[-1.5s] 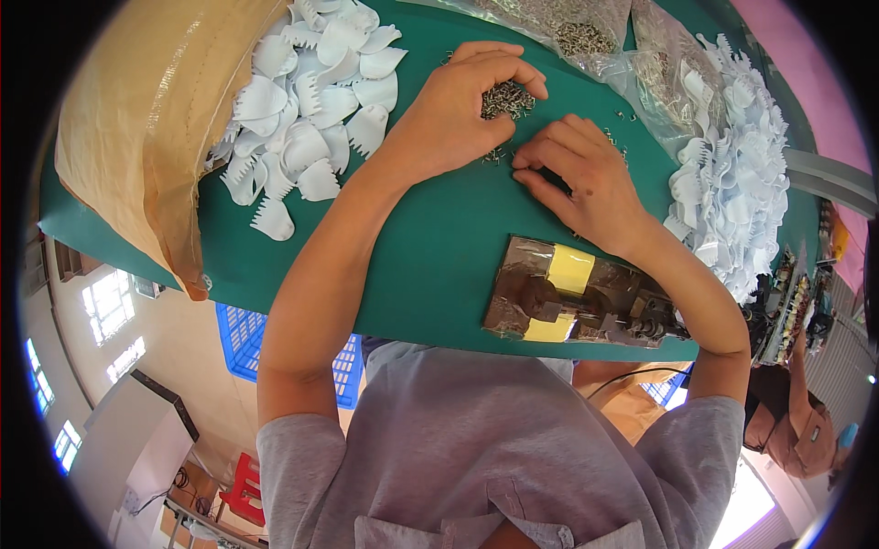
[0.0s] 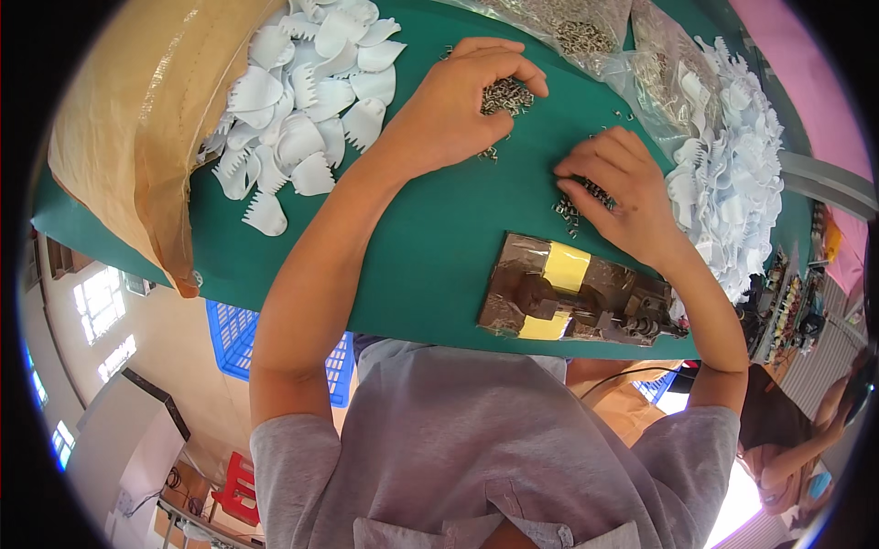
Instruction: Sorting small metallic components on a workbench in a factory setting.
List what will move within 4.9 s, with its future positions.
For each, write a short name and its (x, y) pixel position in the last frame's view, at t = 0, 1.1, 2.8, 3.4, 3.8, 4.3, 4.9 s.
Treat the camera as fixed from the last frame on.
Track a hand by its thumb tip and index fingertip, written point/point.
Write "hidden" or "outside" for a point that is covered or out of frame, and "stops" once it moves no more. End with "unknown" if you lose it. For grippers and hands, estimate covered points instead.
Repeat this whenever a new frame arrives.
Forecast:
pile of small metal springs: (507, 96) (509, 97) (508, 97) (508, 97) (499, 107) (482, 111) (461, 110)
left hand: (496, 112)/(534, 94) (494, 112)/(537, 91) (494, 112)/(535, 89) (494, 111)/(536, 91) (507, 90)/(521, 61) (496, 119)/(497, 94) (472, 118)/(481, 98)
right hand: (565, 190)/(561, 174) (509, 180)/(499, 163) (516, 159)/(518, 145) (519, 205)/(507, 189) (561, 168)/(555, 151) (552, 107)/(546, 89) (534, 110)/(527, 89)

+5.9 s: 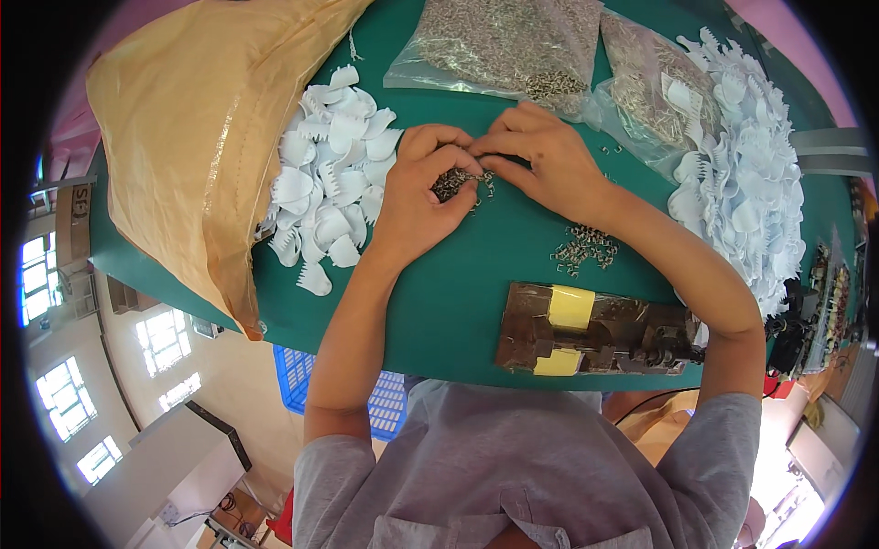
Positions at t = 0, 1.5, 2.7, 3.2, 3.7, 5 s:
left hand: (466, 186)/(473, 171) (479, 190)/(484, 171) (474, 191)/(475, 184) (472, 195)/(475, 185) (476, 196)/(481, 182) (470, 198)/(488, 188)
right hand: (491, 165)/(480, 155) (529, 184)/(527, 169) (512, 200)/(499, 178) (512, 194)/(507, 182) (522, 189)/(525, 182) (536, 208)/(529, 191)

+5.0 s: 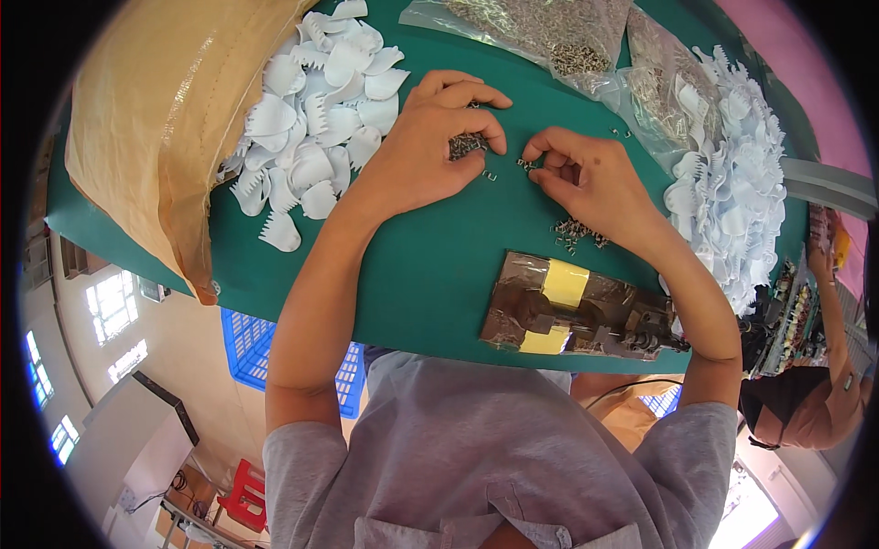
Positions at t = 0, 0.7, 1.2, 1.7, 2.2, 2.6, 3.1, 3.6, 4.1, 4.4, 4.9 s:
pile of small metal springs: (467, 144) (468, 144) (468, 144) (465, 133) (468, 132) (468, 129) stops
right hand: (537, 178)/(533, 160) (536, 185)/(543, 162) (532, 179)/(532, 152) (509, 187)/(512, 173) (480, 186)/(491, 174) (501, 197)/(506, 184) (508, 195)/(503, 169) (512, 163)/(501, 148) (509, 188)/(507, 169) (543, 205)/(542, 192) (482, 178)/(487, 167)

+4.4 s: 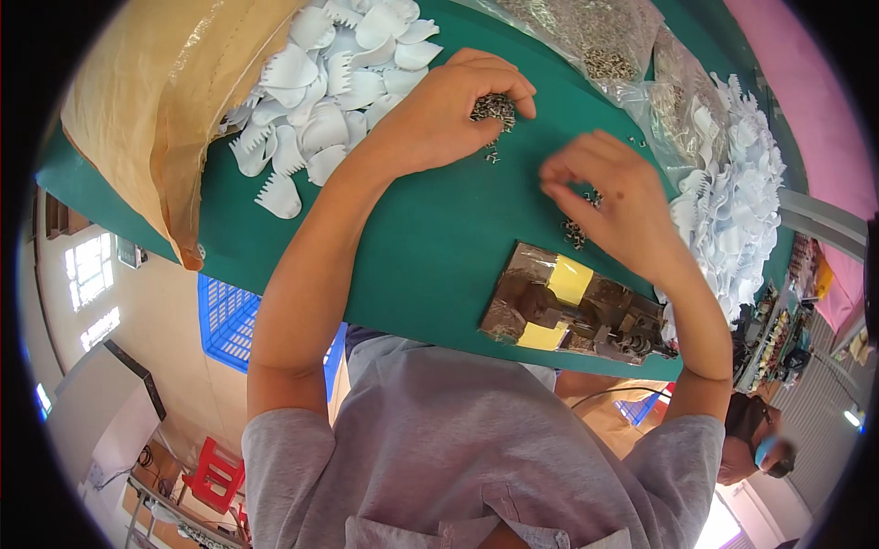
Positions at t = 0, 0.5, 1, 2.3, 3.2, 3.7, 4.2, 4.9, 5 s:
left hand: (487, 124)/(520, 113) (488, 124)/(523, 112) (491, 124)/(523, 111) (481, 112)/(528, 94) stops
right hand: (558, 201)/(560, 188) (501, 165)/(508, 155) (524, 175)/(526, 159) (518, 178)/(519, 164) (544, 179)/(534, 159) (570, 216)/(571, 206) (531, 149)/(529, 133) (579, 165)/(570, 144) (571, 169)/(562, 145)

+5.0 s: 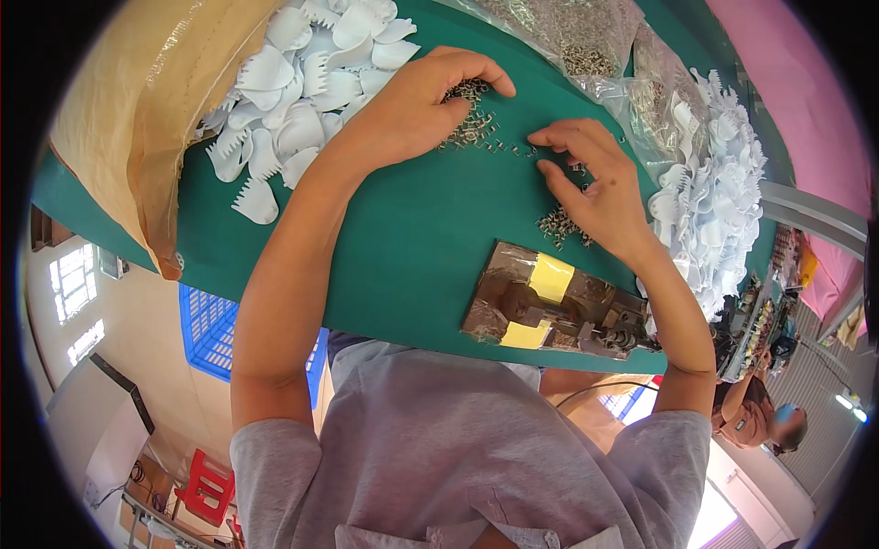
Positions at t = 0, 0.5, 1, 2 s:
right hand: (546, 166)/(537, 142) (560, 189)/(560, 174) (511, 161)/(507, 146) (506, 140)/(506, 124)

